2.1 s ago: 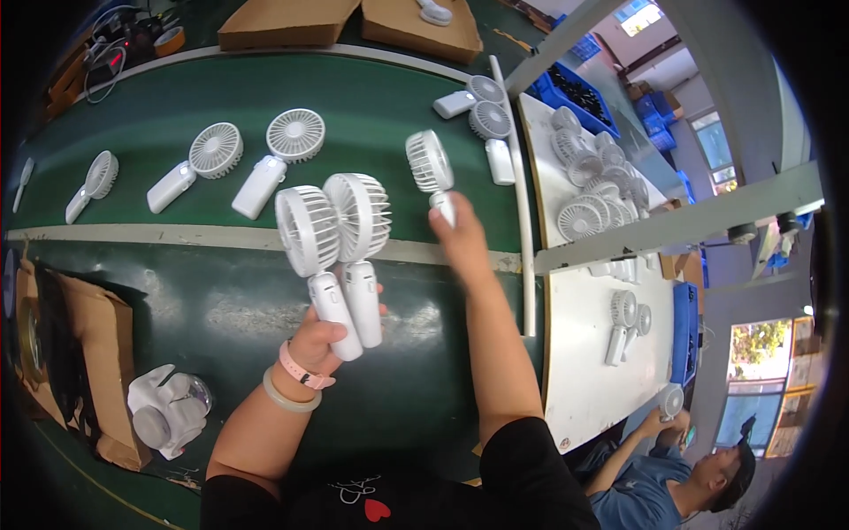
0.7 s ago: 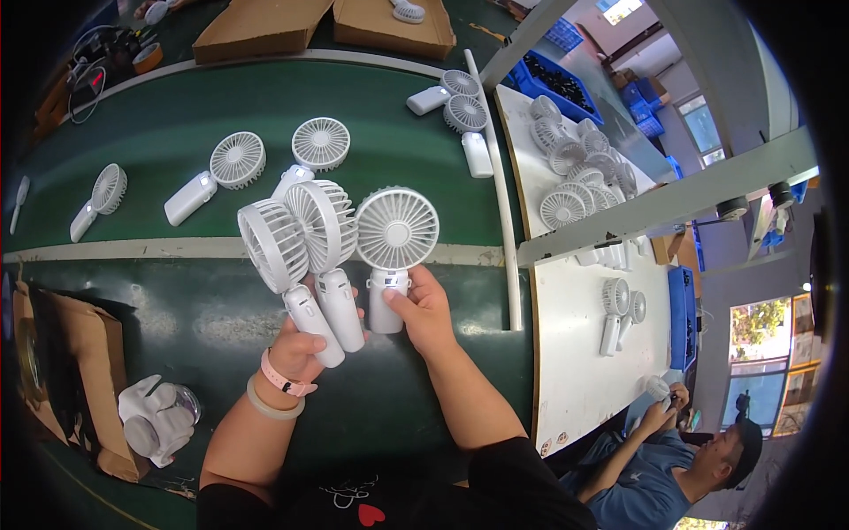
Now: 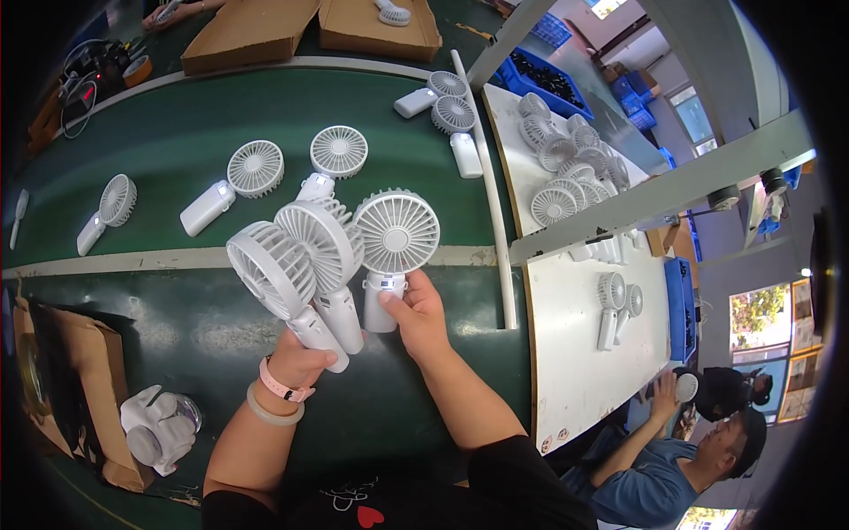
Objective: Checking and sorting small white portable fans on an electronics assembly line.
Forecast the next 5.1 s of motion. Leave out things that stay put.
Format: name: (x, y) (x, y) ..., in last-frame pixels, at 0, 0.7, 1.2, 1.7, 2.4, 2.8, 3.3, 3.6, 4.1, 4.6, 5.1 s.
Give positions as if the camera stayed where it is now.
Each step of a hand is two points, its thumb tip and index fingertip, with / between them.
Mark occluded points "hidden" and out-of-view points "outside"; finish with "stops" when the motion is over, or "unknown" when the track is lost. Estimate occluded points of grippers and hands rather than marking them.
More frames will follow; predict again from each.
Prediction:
pair of white portable fans: (305, 281) (472, 322) (485, 344) (577, 330) (597, 312) stops
white portable fan: (391, 260) (539, 360) (549, 382) (611, 325) (623, 312) stops
white portable fan: (235, 185) (235, 185) (235, 185) (293, 185) (338, 260) (317, 265) (307, 264) (311, 264) (298, 263) (304, 266) (310, 289)
white portable fan: (329, 170) (329, 170) (329, 170) (329, 170) (329, 170) (403, 184) (366, 161) (407, 172) (381, 239) (410, 244) (406, 247)
left hand: (337, 360)/(326, 280) (444, 445)/(423, 363) (484, 449)/(510, 414) (261, 225)/(247, 173) (289, 275)/(324, 273) (282, 292)/(321, 288) (285, 308)/(312, 286) (283, 302)/(312, 285) (274, 297)/(314, 286) (306, 317)/(326, 285) (335, 329)/(331, 291)
right hand: (381, 294)/(385, 260) (543, 362)/(469, 323) (551, 381)/(501, 339) (559, 356)/(578, 338) (458, 342)/(469, 318) (405, 243)/(422, 208) (368, 213)/(377, 189) (394, 212)/(428, 185) (398, 289)/(380, 253) (430, 270)/(382, 256) (430, 270)/(378, 256)

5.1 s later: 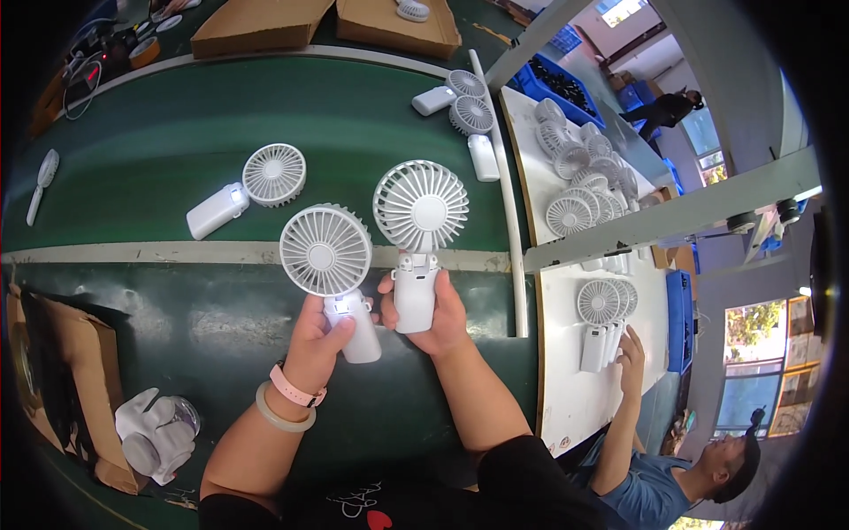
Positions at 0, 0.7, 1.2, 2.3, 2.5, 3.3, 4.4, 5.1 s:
white portable fan: (334, 281) (346, 280) (328, 267) (309, 274) (310, 272) (303, 289) (262, 276) (249, 277)
white portable fan: (419, 242) (450, 240) (470, 255) (419, 254) (419, 250) (333, 283) (274, 264) (262, 271)
left hand: (351, 321)/(349, 283) (353, 317)/(346, 279) (339, 314)/(320, 273) (348, 334)/(342, 273) (349, 335)/(344, 271) (342, 330)/(370, 292) (301, 303)/(339, 274) (296, 293)/(320, 259)
right hand: (449, 268)/(398, 251) (456, 263)/(406, 244) (423, 279)/(395, 258) (397, 285)/(395, 257) (398, 282)/(396, 254) (359, 331)/(374, 278) (407, 221)/(411, 201) (356, 321)/(366, 317)

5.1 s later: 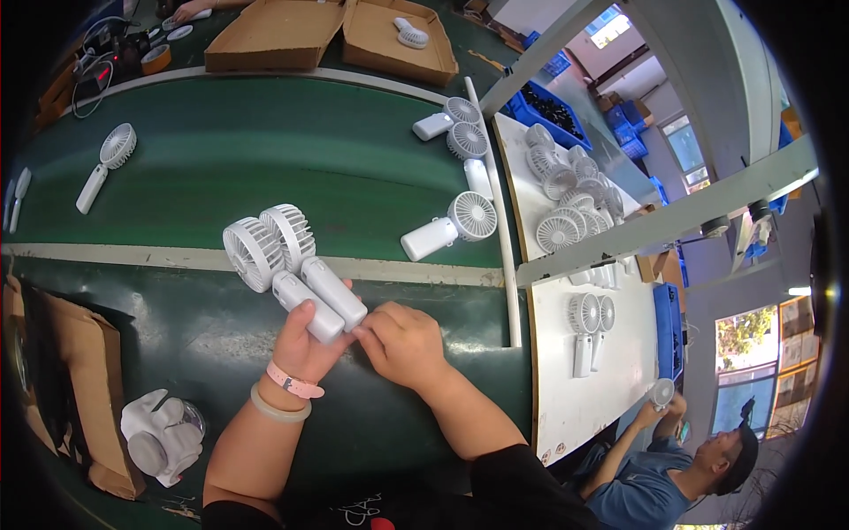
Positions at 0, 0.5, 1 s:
right hand: (362, 331)/(371, 327) (403, 276)/(411, 280) (409, 240)/(423, 214)

